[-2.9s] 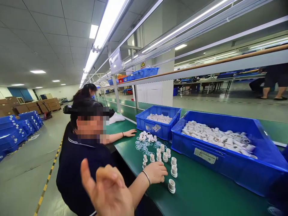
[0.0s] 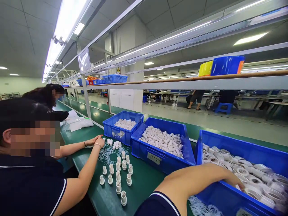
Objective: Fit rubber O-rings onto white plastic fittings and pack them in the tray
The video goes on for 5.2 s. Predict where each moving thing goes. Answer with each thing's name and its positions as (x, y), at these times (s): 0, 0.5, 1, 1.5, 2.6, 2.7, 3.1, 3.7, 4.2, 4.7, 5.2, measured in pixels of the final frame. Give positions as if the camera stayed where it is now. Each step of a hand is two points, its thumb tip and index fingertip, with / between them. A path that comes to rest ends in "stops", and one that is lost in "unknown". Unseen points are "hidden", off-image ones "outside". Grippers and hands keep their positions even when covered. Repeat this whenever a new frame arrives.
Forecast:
bunch of white plastic rings: (241, 187) (196, 203) outside outside outside outside outside outside outside outside outside
white plastic ring: hidden hidden hidden hidden outside outside outside (125, 174) (133, 208) hidden hidden
white plastic fitting: (124, 198) (124, 198) (124, 198) (124, 198) (111, 193) (113, 201) outside stops
white plastic fitting: (129, 179) (129, 179) (129, 179) (129, 179) (129, 179) (129, 179) (129, 179) (127, 177) (135, 207) (143, 213) outside

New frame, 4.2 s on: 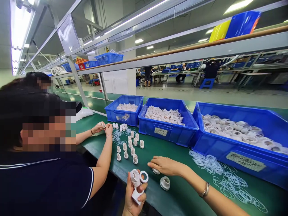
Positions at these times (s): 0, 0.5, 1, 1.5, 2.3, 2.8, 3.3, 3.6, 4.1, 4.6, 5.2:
bunch of white plastic rings: (138, 185) (141, 187) (133, 192) (130, 198) (143, 197) (148, 191) (147, 184) (147, 184) (147, 185) (147, 187) (132, 185)
white plastic fitting: (156, 170) (166, 173) (177, 176) stops
white plastic fitting: (135, 159) (135, 159) (135, 159) (138, 159) (162, 175) (164, 175) (167, 176) stops
white plastic fitting: (142, 144) (142, 144) (142, 144) (142, 144) (142, 144) (142, 144) (142, 144) (142, 143) (165, 166) stops
left hand: (129, 174)/(139, 172) (132, 174)/(141, 172) (126, 178)/(136, 176) (123, 185)/(132, 182) (135, 183)/(145, 182) (143, 174)/(153, 179) (142, 168)/(150, 171) (142, 168)/(151, 171) (144, 169)/(152, 172) (144, 170)/(151, 175) (127, 171)/(131, 168)
right hand: (149, 164)/(152, 169) (165, 180)/(164, 176) (146, 170)/(142, 162) (139, 161)/(139, 161) (166, 178)/(160, 171) (151, 187)/(144, 176) (146, 144)/(147, 144) (143, 145)/(143, 145) (166, 163)/(168, 166) (151, 183)/(146, 177) (134, 152)/(134, 152)

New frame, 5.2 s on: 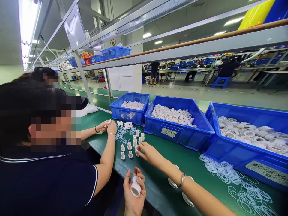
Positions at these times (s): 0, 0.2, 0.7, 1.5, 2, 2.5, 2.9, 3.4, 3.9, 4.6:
bunch of white plastic rings: (136, 187) (135, 188) (149, 183) (146, 177) (146, 177) (146, 177) (147, 177) hidden hidden hidden
white plastic fitting: (188, 197) (188, 197) (188, 197) (188, 197) (188, 197) (188, 197) (188, 197) (188, 197) (188, 197) (226, 210)
white plastic fitting: (138, 151) (139, 152) (146, 160) (162, 175) (162, 175) (162, 175) (162, 175) (162, 175) (162, 175) (172, 181)
white plastic fitting: hidden hidden hidden (146, 138) (145, 146) (162, 160) (165, 166) (165, 165) (165, 164) (175, 171)
white plastic fitting: hidden hidden hidden hidden (143, 137) (143, 137) (143, 137) (143, 137) (144, 135) (237, 180)
left hand: (132, 171)/(136, 169) (131, 173)/(134, 171) (144, 167)/(149, 167) (140, 164)/(145, 166) (139, 163)/(144, 165) (139, 164)/(143, 165) (139, 164)/(144, 165) (148, 157)/(154, 155) (158, 165)/(158, 163) (172, 157)/(176, 158)
right hand: (139, 152)/(139, 152) (140, 155)/(140, 155) (156, 188)/(150, 183) (145, 140)/(146, 140) (145, 147)/(148, 148) (162, 161)/(160, 158) (162, 163)/(161, 161) (154, 158)/(150, 155) (141, 137)/(142, 135) (236, 213)/outside

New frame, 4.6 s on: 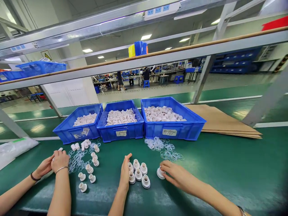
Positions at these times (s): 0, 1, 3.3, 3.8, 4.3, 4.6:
white plastic fitting: (161, 173) (157, 190) hidden hidden hidden hidden
white plastic fitting: (146, 181) (158, 178) hidden hidden hidden hidden
white plastic fitting: (130, 167) (139, 165) stops
left hand: (126, 156)/(130, 155) (135, 145)/(148, 152) unknown
right hand: (163, 172)/(163, 175) (160, 187)/(160, 190) unknown

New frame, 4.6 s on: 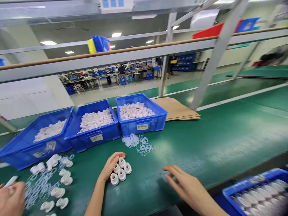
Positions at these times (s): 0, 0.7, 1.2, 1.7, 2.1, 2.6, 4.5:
white plastic fitting: (122, 162) (122, 162) outside outside hidden hidden hidden
right hand: (168, 175)/(163, 171) (124, 165)/(124, 163) outside outside outside (263, 212)/(248, 201) outside

